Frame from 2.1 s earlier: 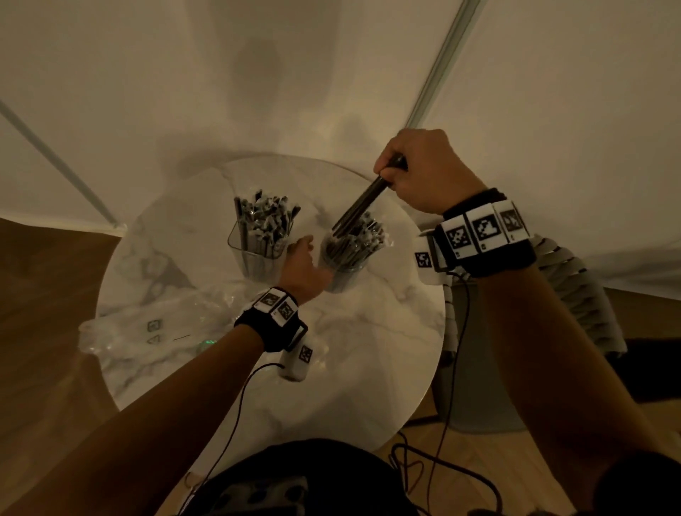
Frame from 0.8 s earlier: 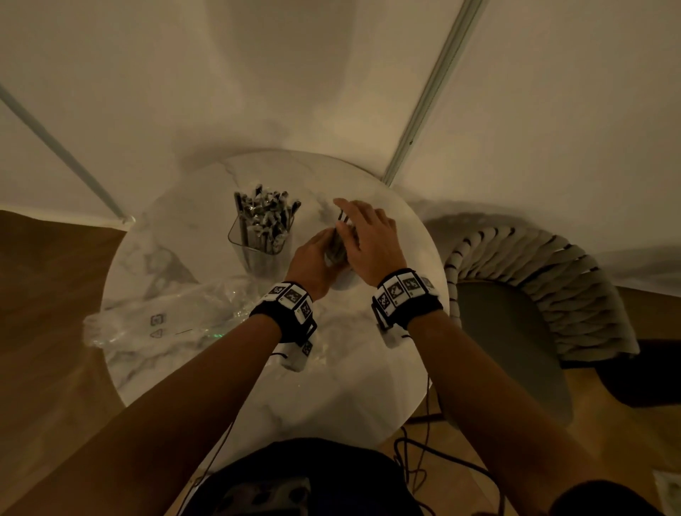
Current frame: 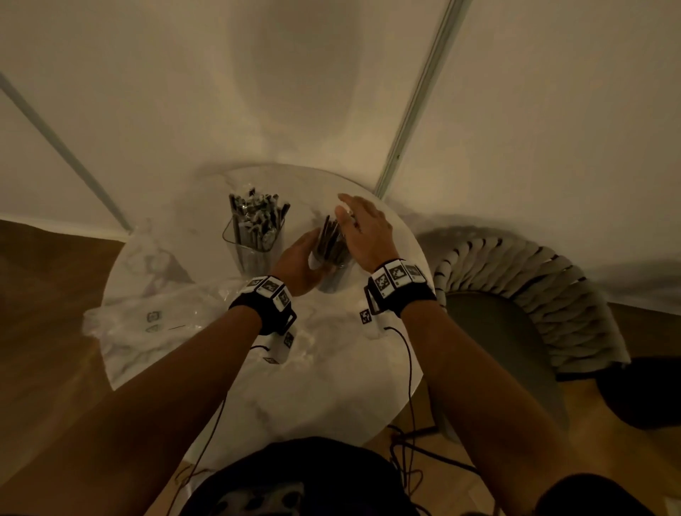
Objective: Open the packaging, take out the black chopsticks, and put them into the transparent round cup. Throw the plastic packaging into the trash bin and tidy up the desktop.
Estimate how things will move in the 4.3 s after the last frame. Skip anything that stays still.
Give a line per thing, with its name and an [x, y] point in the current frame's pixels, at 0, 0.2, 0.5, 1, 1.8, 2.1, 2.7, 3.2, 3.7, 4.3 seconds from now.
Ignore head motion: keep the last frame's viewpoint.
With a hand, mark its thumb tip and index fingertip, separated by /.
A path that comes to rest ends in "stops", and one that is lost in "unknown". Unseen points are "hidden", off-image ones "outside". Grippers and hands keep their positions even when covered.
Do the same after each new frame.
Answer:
crumpled clear plastic wrapper: [305, 343] [305, 343] [305, 343] [253, 386] [124, 364] [39, 395] [47, 367] [102, 362] [136, 359] [136, 359]
left hand: [333, 265]/[320, 228] [304, 278]/[300, 264] [256, 339]/[260, 330] [239, 366]/[240, 366] [123, 373]/[125, 346] [41, 405]/[49, 394] [39, 372]/[44, 374] unknown
right hand: [340, 209]/[342, 196] [365, 226]/[365, 213] [342, 323]/[332, 318] [265, 375]/[270, 348] [139, 352]/[140, 337] [50, 396]/[55, 375] [30, 358]/[35, 349] unknown

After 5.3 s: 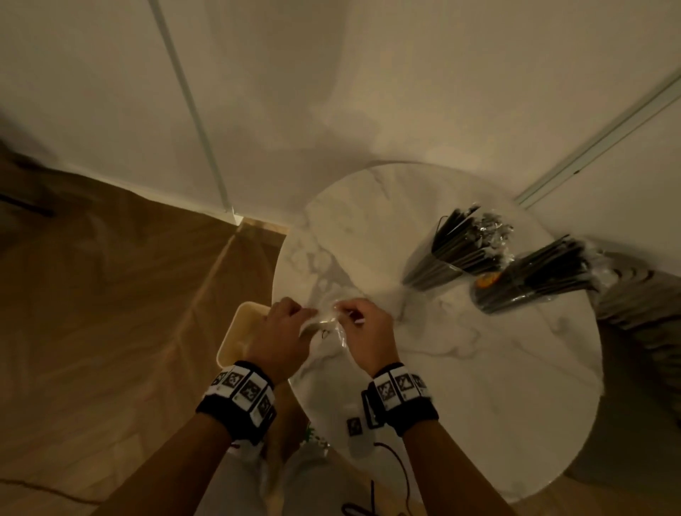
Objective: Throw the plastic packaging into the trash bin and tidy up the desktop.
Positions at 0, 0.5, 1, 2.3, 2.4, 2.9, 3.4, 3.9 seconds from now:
long clear plastic bag with printed logo: [325, 325] [267, 309] [215, 339] [251, 335] [251, 335] [251, 335] hidden hidden
left hand: [316, 324]/[316, 303] [265, 298]/[275, 302] [206, 336]/[197, 338] [238, 347]/[242, 344] [226, 349]/[229, 348] [153, 369]/[155, 372] [306, 347]/[316, 343] [475, 300]/[414, 256]
right hand: [339, 311]/[336, 307] [280, 308]/[273, 292] [209, 335]/[205, 324] [266, 379]/[265, 375] [260, 378]/[260, 374] [251, 382]/[257, 370] [433, 391]/[426, 383] [495, 387]/[496, 362]

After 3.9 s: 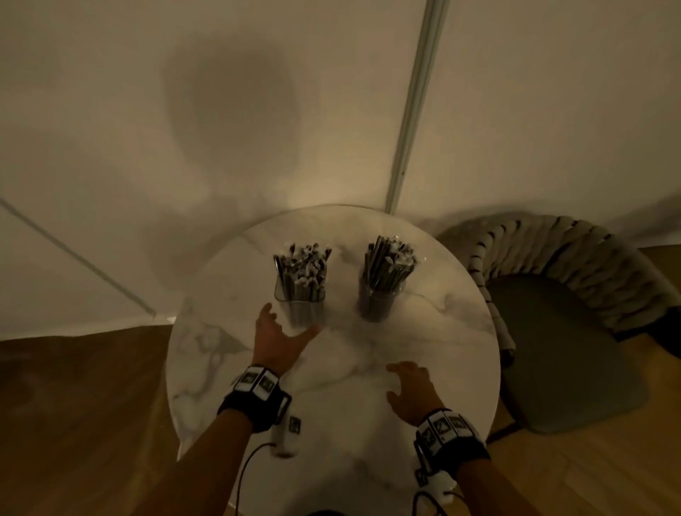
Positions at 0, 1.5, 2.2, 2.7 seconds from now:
transparent round cup with chopsticks: [380, 291] [380, 291] [365, 230] [360, 209]
left hand: [321, 324]/[271, 305] [313, 286]/[293, 264] [308, 294]/[296, 272] [305, 297]/[296, 275]
right hand: [387, 390]/[388, 364] [367, 372]/[389, 333] [344, 237]/[374, 220] [343, 216]/[371, 197]

